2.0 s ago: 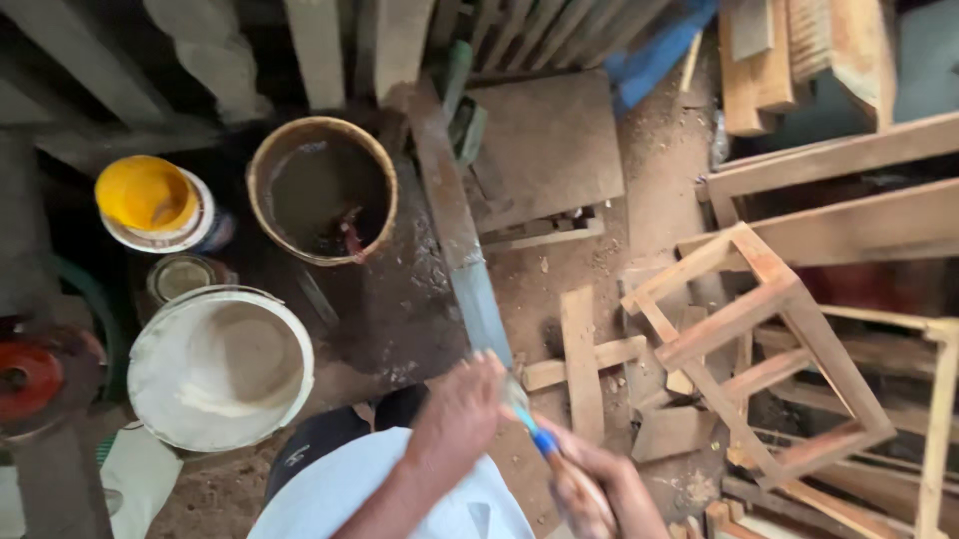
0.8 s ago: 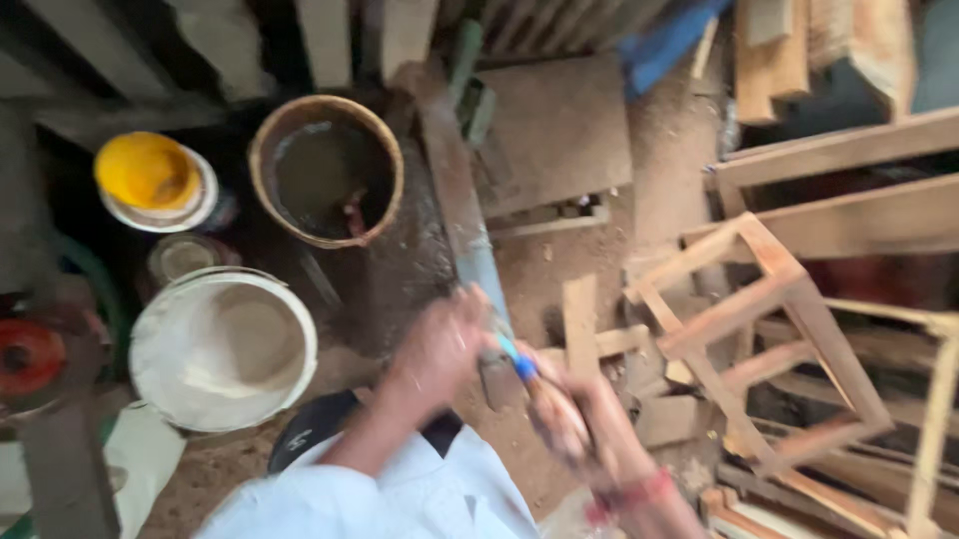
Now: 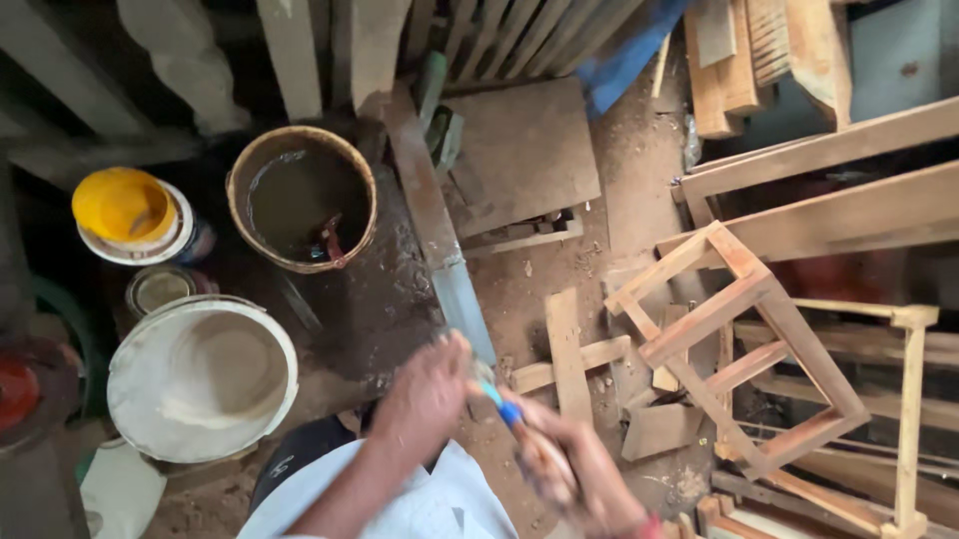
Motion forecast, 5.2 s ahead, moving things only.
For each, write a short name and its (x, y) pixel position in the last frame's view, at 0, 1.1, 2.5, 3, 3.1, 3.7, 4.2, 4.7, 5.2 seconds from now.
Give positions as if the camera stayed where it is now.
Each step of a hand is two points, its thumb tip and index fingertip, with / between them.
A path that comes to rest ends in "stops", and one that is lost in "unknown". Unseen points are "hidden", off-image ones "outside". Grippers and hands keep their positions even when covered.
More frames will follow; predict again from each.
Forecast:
chisel with wooden handle and blue collar: (503, 406) (523, 428) (512, 358) (513, 343) (532, 415) (544, 440) (532, 423) (527, 411) (525, 409)
left hand: (468, 382)/(461, 342) (486, 390)/(479, 348) (478, 348)/(473, 316) (484, 334)/(474, 300) (494, 383)/(481, 346) (494, 393)/(494, 354) (496, 391)/(486, 347) (485, 377)/(478, 337) (485, 389)/(479, 343)
right hand: (533, 408)/(502, 387) (550, 420)/(523, 405) (549, 376)/(517, 359) (552, 366)/(521, 348) (565, 428)/(532, 402) (573, 437)/(543, 426) (565, 426)/(536, 407) (562, 417)/(532, 401) (556, 417)/(523, 396)

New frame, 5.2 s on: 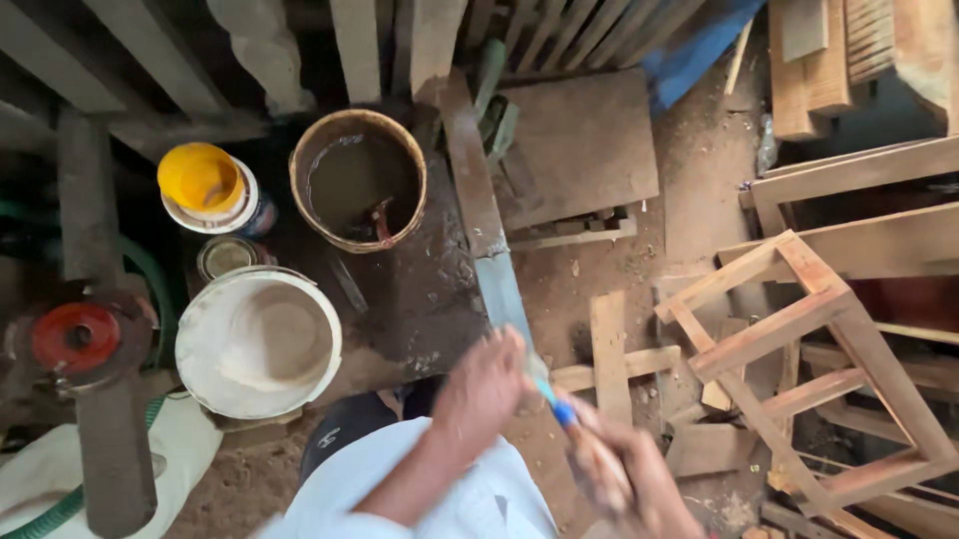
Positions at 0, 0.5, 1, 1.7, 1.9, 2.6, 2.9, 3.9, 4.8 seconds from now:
chisel with wooden handle and blue collar: (556, 404) (550, 387) (543, 350) (579, 444) (554, 347) (557, 388) (571, 366) (575, 434) (534, 359)
left hand: (516, 381)/(513, 336) (504, 363)/(502, 316) (512, 349)/(514, 316) (534, 391)/(531, 352) (529, 328)/(517, 292) (526, 367)/(518, 326) (533, 358)/(526, 316) (530, 392)/(530, 349) (507, 346)/(499, 308)
right hand: (587, 414)/(555, 391) (583, 401)/(553, 373) (590, 370)/(559, 361) (606, 439)/(577, 421) (592, 362)/(560, 342) (593, 400)/(563, 379) (604, 395)/(573, 380) (605, 436)/(572, 417) (569, 378)/(538, 358)

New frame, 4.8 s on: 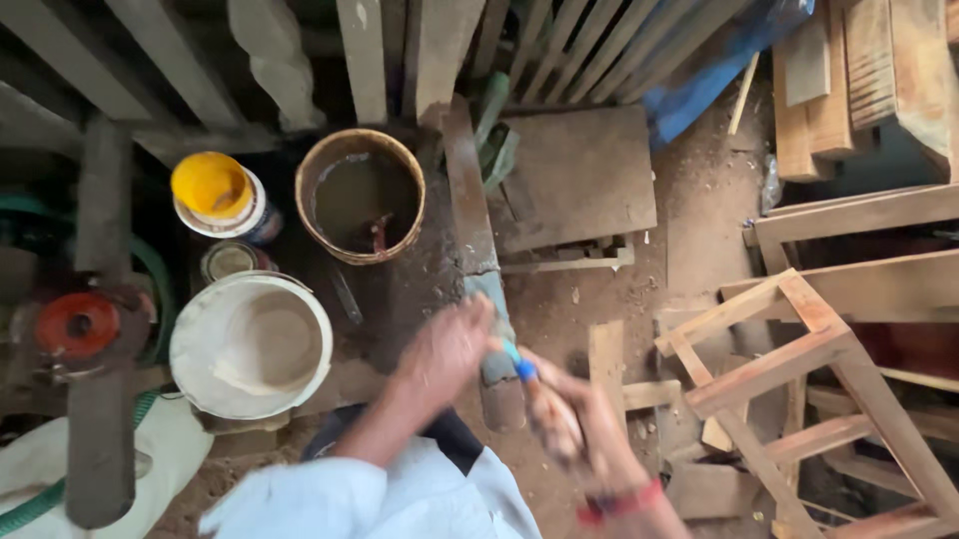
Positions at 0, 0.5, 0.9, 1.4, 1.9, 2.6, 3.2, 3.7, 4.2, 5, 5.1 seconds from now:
chisel with wooden handle and blue collar: (518, 361) (523, 363) (495, 337) (484, 326) (459, 308) (152, 188) (64, 250) (95, 242) (40, 251) (20, 257) (21, 255)
left hand: (493, 348)/(486, 312) (499, 353)/(490, 315) (472, 318)/(456, 282) (371, 193)/(387, 172) (295, 117)/(334, 132) outside outside outside outside outside outside
right hand: (550, 380)/(522, 361) (556, 381)/(527, 363) (534, 352)/(507, 334) (554, 355)/(489, 302) (529, 337)/(459, 298) (303, 248)/(283, 173) (232, 281)/(216, 217) (257, 248)/(229, 211) (192, 259)/(198, 219) (178, 266)/(185, 233) (178, 265)/(184, 230)

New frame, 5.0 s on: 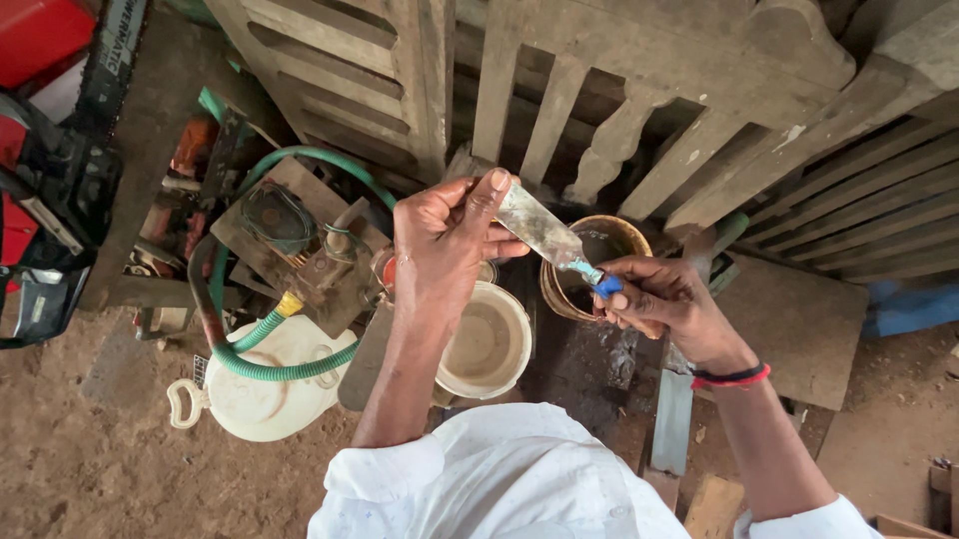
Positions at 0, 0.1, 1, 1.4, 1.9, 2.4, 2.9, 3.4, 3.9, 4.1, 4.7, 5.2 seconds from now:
chisel with wooden handle and blue collar: (595, 277) (596, 277) (595, 277) (596, 278) (595, 278) (595, 267) (602, 247) (623, 248) stops
left hand: (500, 175)/(520, 186) (501, 175)/(521, 186) (512, 181)/(522, 187) (509, 179)/(521, 191) (517, 188)/(524, 188) (514, 189)/(512, 192) (486, 171)/(505, 178) (510, 195)/(520, 195) stops
right hand: (614, 299)/(597, 279) (616, 299)/(598, 278) (613, 298)/(597, 279) (613, 299)/(595, 283) (612, 296)/(595, 284) (610, 295)/(603, 266) (610, 269)/(639, 249) (639, 258)/(662, 246) stops

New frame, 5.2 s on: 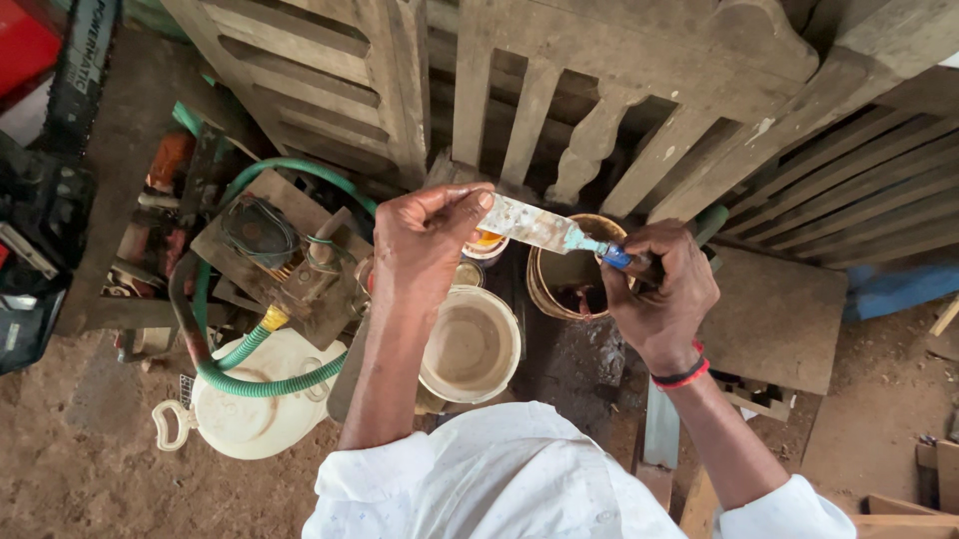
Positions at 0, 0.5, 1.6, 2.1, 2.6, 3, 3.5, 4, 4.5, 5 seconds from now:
chisel with wooden handle and blue collar: (602, 250) (610, 244) (578, 261) (575, 261) (627, 280) (672, 312) (635, 302) (622, 304) (634, 315) (720, 443)
left hand: (487, 201)/(488, 187) (493, 200)/(492, 195) (487, 146)/(512, 163) (487, 149)/(507, 163) (555, 189)/(559, 193) (583, 264)/(580, 261) (589, 250)/(582, 253) (591, 262)/(588, 246) (637, 289)/(642, 275) (599, 261)/(587, 263)
right hand: (612, 254)/(633, 246) (619, 251)/(643, 243) (597, 270)/(582, 275) (594, 268)/(578, 277) (635, 296)/(629, 294) (678, 332)/(671, 334) (640, 319)/(631, 322) (632, 321)/(621, 323) (651, 337)/(629, 323) (733, 465)/(715, 447)

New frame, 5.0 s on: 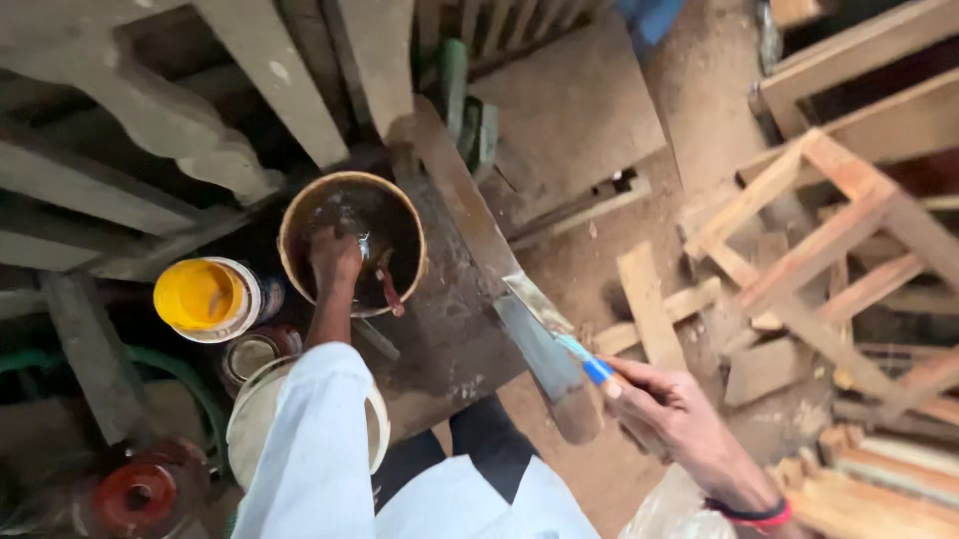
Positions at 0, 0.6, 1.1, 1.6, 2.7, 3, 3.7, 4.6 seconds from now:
chisel with wooden handle and blue collar: (586, 359) (618, 425) (651, 425) (618, 422) (563, 371) (590, 444) (547, 367) (574, 427)
left hand: (354, 218)/(350, 223) (559, 404)/(557, 361) (571, 404)/(555, 344) (569, 403)/(549, 352) (532, 365)/(525, 324) (552, 411)/(538, 366) (519, 361)/(506, 315) (542, 406)/(530, 358)
right hand: (609, 383)/(585, 361) (642, 472)/(635, 432) (677, 471)/(663, 431) (645, 469)/(631, 425) (594, 389)/(571, 365) (608, 455)/(589, 429) (579, 393)/(556, 370) (595, 445)/(574, 417)

